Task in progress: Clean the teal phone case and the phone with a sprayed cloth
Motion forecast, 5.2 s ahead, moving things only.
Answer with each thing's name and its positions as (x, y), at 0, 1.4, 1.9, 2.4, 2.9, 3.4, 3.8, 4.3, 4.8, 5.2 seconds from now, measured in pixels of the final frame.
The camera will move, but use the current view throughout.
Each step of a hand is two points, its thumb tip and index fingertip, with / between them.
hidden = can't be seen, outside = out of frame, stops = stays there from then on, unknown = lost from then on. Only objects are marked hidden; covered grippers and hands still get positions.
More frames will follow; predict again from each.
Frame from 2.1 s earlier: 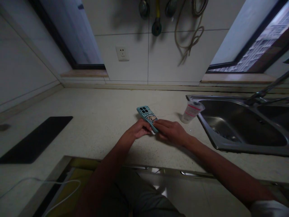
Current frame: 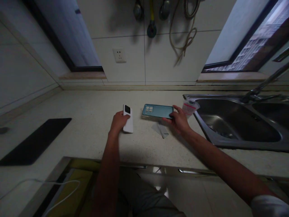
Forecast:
teal phone case: (158, 111) (158, 114) (155, 114) (155, 114) (155, 114) (151, 120) (152, 120) (145, 122) (147, 127) (150, 128)
white smartphone with black screen: (128, 119) (130, 126) stops
small gray cloth: (163, 130) (163, 130) (163, 130) (163, 130) (163, 130) (163, 130) (163, 130) (157, 127) (161, 129) (163, 116)
left hand: (129, 117)/(129, 117) (138, 122)/(136, 113) (139, 123)/(139, 114) (139, 125)/(140, 115) (141, 122)/(138, 116) (152, 121)/(151, 113) (152, 121)/(151, 113) (147, 118)/(144, 113) (147, 121)/(146, 115) (147, 123)/(147, 114)
right hand: (169, 114)/(172, 107) (164, 117)/(169, 109) (162, 118)/(166, 111) unknown

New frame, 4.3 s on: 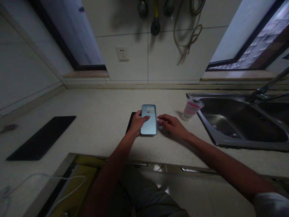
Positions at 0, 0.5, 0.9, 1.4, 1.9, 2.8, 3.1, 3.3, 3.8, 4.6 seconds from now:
teal phone case: (149, 120) (150, 125) (153, 126) stops
small gray cloth: (161, 125) (164, 127) (168, 114) (159, 119) (153, 122) (152, 121) (152, 121) (153, 122) (156, 123) (159, 131)
clear squeeze tube with pink label: (192, 108) (192, 108) (192, 108) (192, 108) (192, 108) (190, 108) (188, 108) (185, 108) (178, 111) (172, 117)
left hand: (151, 117)/(147, 111) (150, 119)/(149, 113) (150, 121)/(150, 113) (163, 125)/(161, 116) (157, 120)/(156, 120) (155, 115)/(152, 117) (153, 116)/(153, 117) (153, 116)/(152, 117) (156, 116)/(155, 115) (165, 125)/(165, 124)
right hand: (159, 122)/(157, 119) (165, 133)/(162, 132) (169, 113)/(169, 115) (163, 120)/(161, 119) (207, 104)/(217, 96) (185, 104)/(195, 92) (182, 103)/(186, 99) (178, 105)/(182, 103) (176, 105)/(176, 103) (174, 112)/(170, 107)

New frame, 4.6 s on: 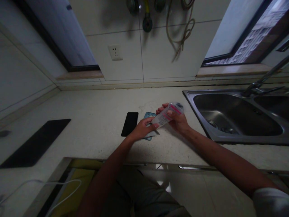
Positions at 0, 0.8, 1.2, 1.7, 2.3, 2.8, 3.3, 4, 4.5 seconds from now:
right hand: (168, 111)/(164, 106) (168, 113)/(164, 108) (167, 114)/(163, 108) (167, 115)/(163, 108) (166, 116)/(162, 109) (165, 117)/(162, 110) stops

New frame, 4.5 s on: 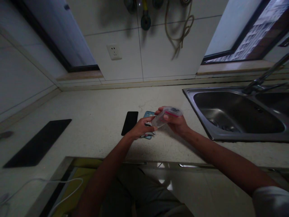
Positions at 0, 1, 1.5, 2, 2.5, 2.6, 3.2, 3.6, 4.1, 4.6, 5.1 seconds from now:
small gray cloth: (150, 131) (149, 131) (149, 132) (149, 130) (150, 128) (149, 127) (148, 124) (157, 119) (159, 126) (155, 124) (155, 124)
clear squeeze tube with pink label: (166, 117) (166, 117) (166, 117) (163, 117) (174, 109) (173, 109) (182, 103) (187, 100) (175, 112) (169, 117) (168, 116)
right hand: (163, 117)/(160, 110) (165, 116)/(161, 110) (165, 115)/(162, 110) (163, 116)/(160, 111) (182, 95)/(178, 97) (180, 96)/(177, 98) (193, 90)/(188, 91) (191, 97)/(186, 91) (170, 117)/(169, 105) (166, 122)/(164, 110) (165, 122)/(162, 112)

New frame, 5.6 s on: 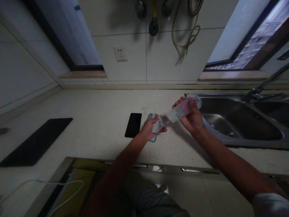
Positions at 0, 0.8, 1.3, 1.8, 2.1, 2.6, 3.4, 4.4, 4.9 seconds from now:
small gray cloth: (158, 124) (164, 126) (160, 122) (160, 122) (161, 122) (161, 123) (172, 119) (166, 121) (165, 121)
clear squeeze tube with pink label: (182, 109) (191, 104) (191, 108) stops
left hand: (158, 116)/(164, 116) (164, 116)/(167, 117) (157, 112)/(161, 109) (157, 111)/(161, 110) (157, 111)/(162, 110) (159, 112)/(161, 109) (154, 118)/(154, 114) (152, 113)/(157, 115) (155, 112)/(164, 114)
right hand: (192, 99)/(185, 99) (181, 103)/(183, 100) (183, 103)/(186, 101) (189, 98)/(194, 96) (200, 98)/(204, 94) (163, 120)/(161, 116) (172, 110)/(170, 114) (169, 113)/(166, 113) (169, 113)/(165, 114)

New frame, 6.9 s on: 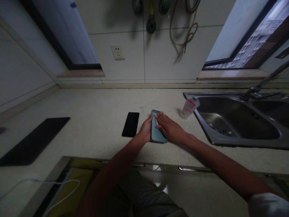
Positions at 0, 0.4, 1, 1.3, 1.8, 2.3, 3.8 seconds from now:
small gray cloth: (159, 118) (157, 119) (157, 118) (160, 117) (160, 116) (152, 129) (164, 118)
left hand: (153, 114)/(163, 114) (152, 115)/(162, 115) (156, 116)/(165, 118) (158, 117)/(168, 122) (158, 117)/(168, 121) (150, 113)/(162, 115) (157, 116)/(169, 120)
right hand: (156, 127)/(153, 118) (160, 126)/(154, 123) (159, 123)/(155, 121) (161, 120)/(158, 117) (161, 121)/(156, 120) (155, 134)/(150, 134) (164, 118)/(162, 118)

